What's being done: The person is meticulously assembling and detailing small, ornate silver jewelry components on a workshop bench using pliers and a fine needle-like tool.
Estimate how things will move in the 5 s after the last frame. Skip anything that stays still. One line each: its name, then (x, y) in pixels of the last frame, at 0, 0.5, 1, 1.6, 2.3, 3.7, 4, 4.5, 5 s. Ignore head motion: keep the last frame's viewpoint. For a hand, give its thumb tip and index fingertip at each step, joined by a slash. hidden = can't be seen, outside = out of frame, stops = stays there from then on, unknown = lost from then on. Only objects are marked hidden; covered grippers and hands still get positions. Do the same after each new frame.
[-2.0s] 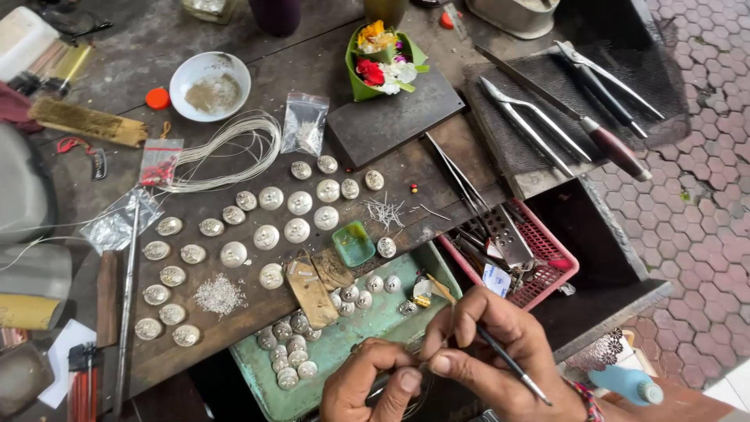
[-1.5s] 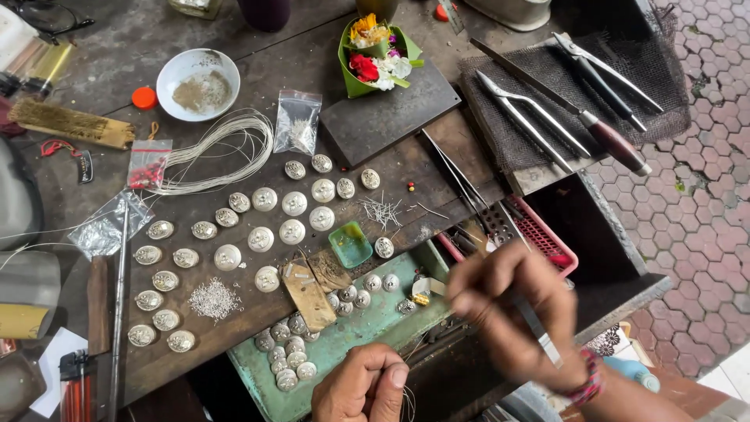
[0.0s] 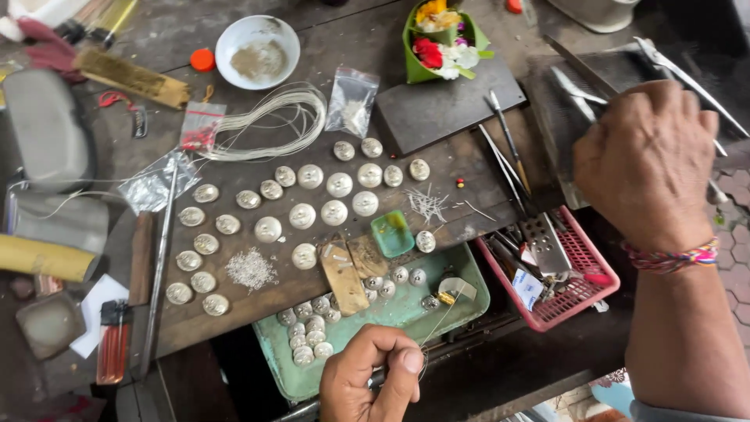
silver metal pliers: (582, 100) (603, 97) (493, 236) (502, 308) (380, 315) (354, 329) (367, 340) (347, 333) (348, 331)
short thin silver wire: (423, 358) (418, 359) (414, 358) (417, 380) hidden (276, 392) (272, 396) (241, 365) (236, 367)
left hand: (414, 350)/(418, 364) (408, 350)/(413, 366) (401, 347)/(406, 362) (454, 387)/(422, 345) (324, 336)/(334, 327) (290, 331)/(295, 323) (291, 336)/(299, 328) (265, 332)/(278, 327) (261, 333)/(272, 326)
right hand: (599, 136)/(615, 125) (615, 122)/(630, 111) (471, 285)/(507, 283) (456, 342)/(504, 343) (402, 334)/(398, 306) (360, 340)/(382, 344) (397, 343)/(387, 343) (358, 343)/(385, 352) (360, 343)/(382, 350)

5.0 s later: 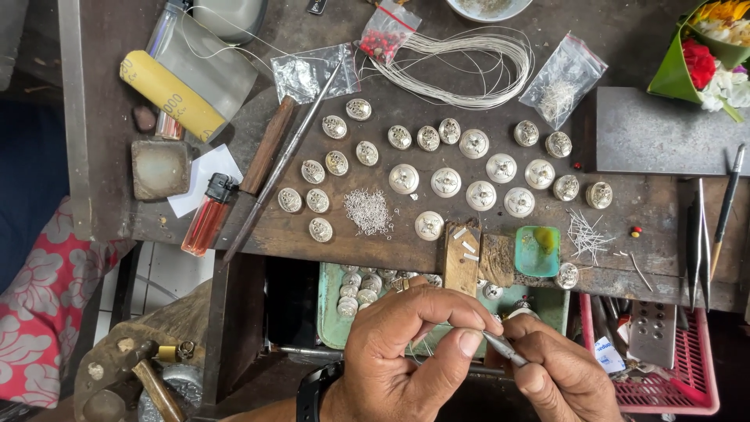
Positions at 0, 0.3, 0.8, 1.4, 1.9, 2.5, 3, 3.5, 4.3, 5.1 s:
silver metal pliers: (507, 351) (507, 350) (520, 368) (518, 357) (527, 363) (526, 367) (526, 372) (515, 360) (527, 376) (520, 365)
short thin silver wire: (422, 349) (422, 349) (432, 415) (454, 418) outside outside outside (438, 368) outside outside
left hand: (474, 330)/(478, 323) (472, 328)/(481, 324) (491, 352)/(499, 349) (489, 355)/(491, 351) (503, 364)/(506, 360) (505, 367)/(507, 364) (506, 372)/(509, 373) (492, 358)/(492, 354) (500, 368)/(509, 366) (495, 360)/(499, 358)
right hand: (524, 374)/(518, 382) (524, 375)/(519, 377) (548, 385)/(537, 415) (535, 382)/(526, 375) (546, 389)/(537, 375) (549, 392)/(532, 381) (551, 399)/(543, 387) (534, 387)/(519, 383) (552, 401)/(533, 409) (541, 390)/(546, 395)

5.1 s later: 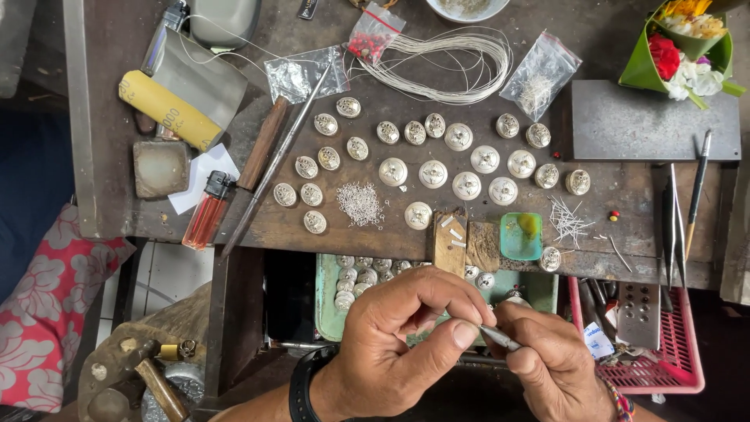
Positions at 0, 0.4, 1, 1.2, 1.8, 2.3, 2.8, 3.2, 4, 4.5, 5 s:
silver metal pliers: (502, 339) (507, 350) (484, 335) (498, 339) (523, 349) (521, 367) (520, 373) (520, 376) (529, 324) (506, 334) (504, 333)
short thin silver wire: (437, 389) (441, 387) (452, 380) (455, 378) (466, 371) (449, 386) (444, 388) (445, 389) (464, 341) (475, 312) (472, 311)
left hand: (470, 324)/(475, 323) (480, 331)/(485, 334) (492, 319)/(494, 320) (502, 325)/(510, 316) (499, 351)/(500, 342) (494, 375)/(496, 362) (491, 383)/(493, 366) (493, 381)/(492, 367) (481, 332)/(467, 325) (479, 320)/(468, 322) (481, 314)/(471, 320)
right hand: (519, 358)/(527, 367) (535, 359)/(529, 395) (535, 351)/(510, 337) (561, 349)/(531, 342) (543, 354)/(516, 358) (541, 365)/(524, 379) (541, 366)/(518, 394) (537, 366)/(528, 392) (550, 356)/(531, 377) (528, 363)/(519, 369) (525, 358)/(517, 366)

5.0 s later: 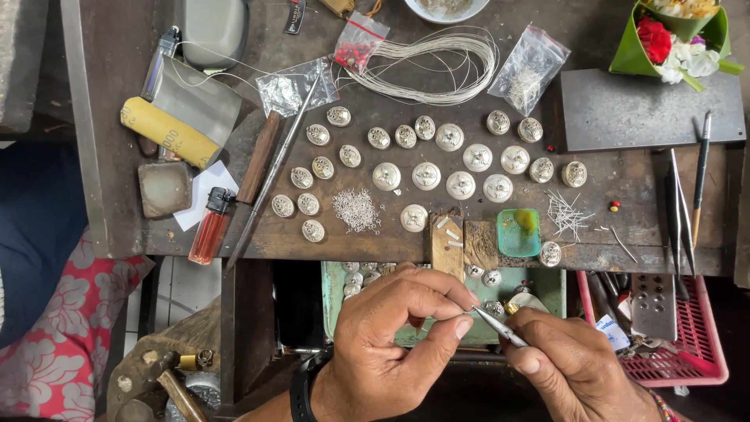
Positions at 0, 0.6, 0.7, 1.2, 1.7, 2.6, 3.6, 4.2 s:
silver metal pliers: (504, 331) (509, 331) (504, 332) (695, 230) outside outside stops
dark-handled needle-nose pliers: outside outside outside outside outside hidden (517, 336) (515, 329)
short thin silver wire: (457, 312) (470, 305) hidden hidden hidden hidden (442, 308) (448, 302)
left hand: (466, 315)/(456, 321) (473, 307)/(463, 317) (475, 306)/(467, 315) (462, 322)/(461, 312) (473, 337)/(467, 329) (468, 322)/(460, 327) (449, 309)/(438, 312) (449, 307)/(442, 313)
right hand: (520, 356)/(515, 364) (530, 354)/(533, 363) (533, 352)/(539, 363) (746, 269)/outside outside outside/(749, 313) (534, 353)/(535, 351) (528, 352)/(527, 345)

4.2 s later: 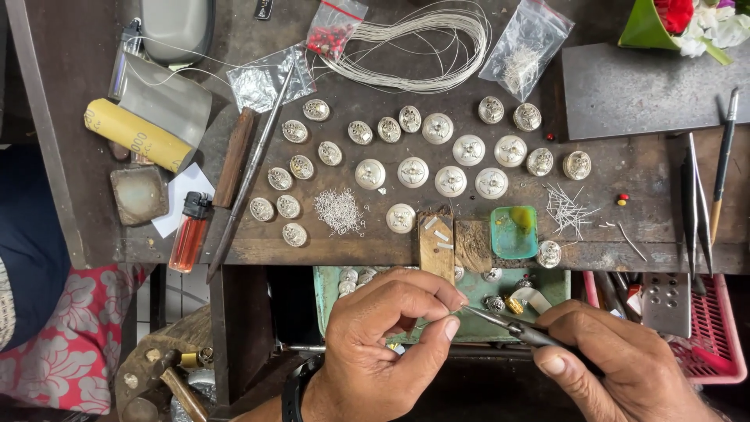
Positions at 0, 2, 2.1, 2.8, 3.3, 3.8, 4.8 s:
dark-handled needle-nose pliers: (527, 333) outside outside outside stops
long steel tweezers: (696, 205) (696, 205) (696, 205) (693, 182) (722, 305) (603, 335) (605, 352)
right hand: (541, 360)/(540, 349) outside outside (739, 207)/outside outside/(748, 270) (561, 323)/(583, 294) (540, 334)/(553, 308)

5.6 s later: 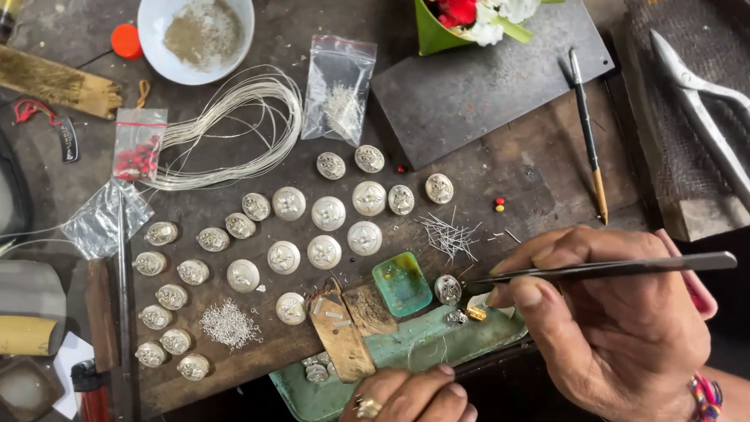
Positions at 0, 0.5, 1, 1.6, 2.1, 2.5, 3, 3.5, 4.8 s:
long steel tweezers: (604, 268) (606, 266) (608, 270) (635, 281) (578, 353) (537, 346) (537, 352) stops
ornate oval silver bead: (446, 288) (446, 288) (456, 295) (446, 333) (411, 379) stops
left hand: (463, 398)/(461, 392) (486, 334)/(450, 285) (473, 310)/(458, 273) (461, 372)/(443, 352) outside/(375, 397) outside/(364, 382) (394, 405)/(367, 380) (396, 403)/(367, 379) (401, 404)/(373, 374)
right hand: (525, 282)/(557, 257) (546, 274)/(551, 277) (542, 282)/(560, 276) (570, 330)/(617, 304) outside/(523, 402) (442, 388)/(469, 362) (431, 380)/(452, 401) (440, 384)/(457, 376) (439, 391)/(444, 395)

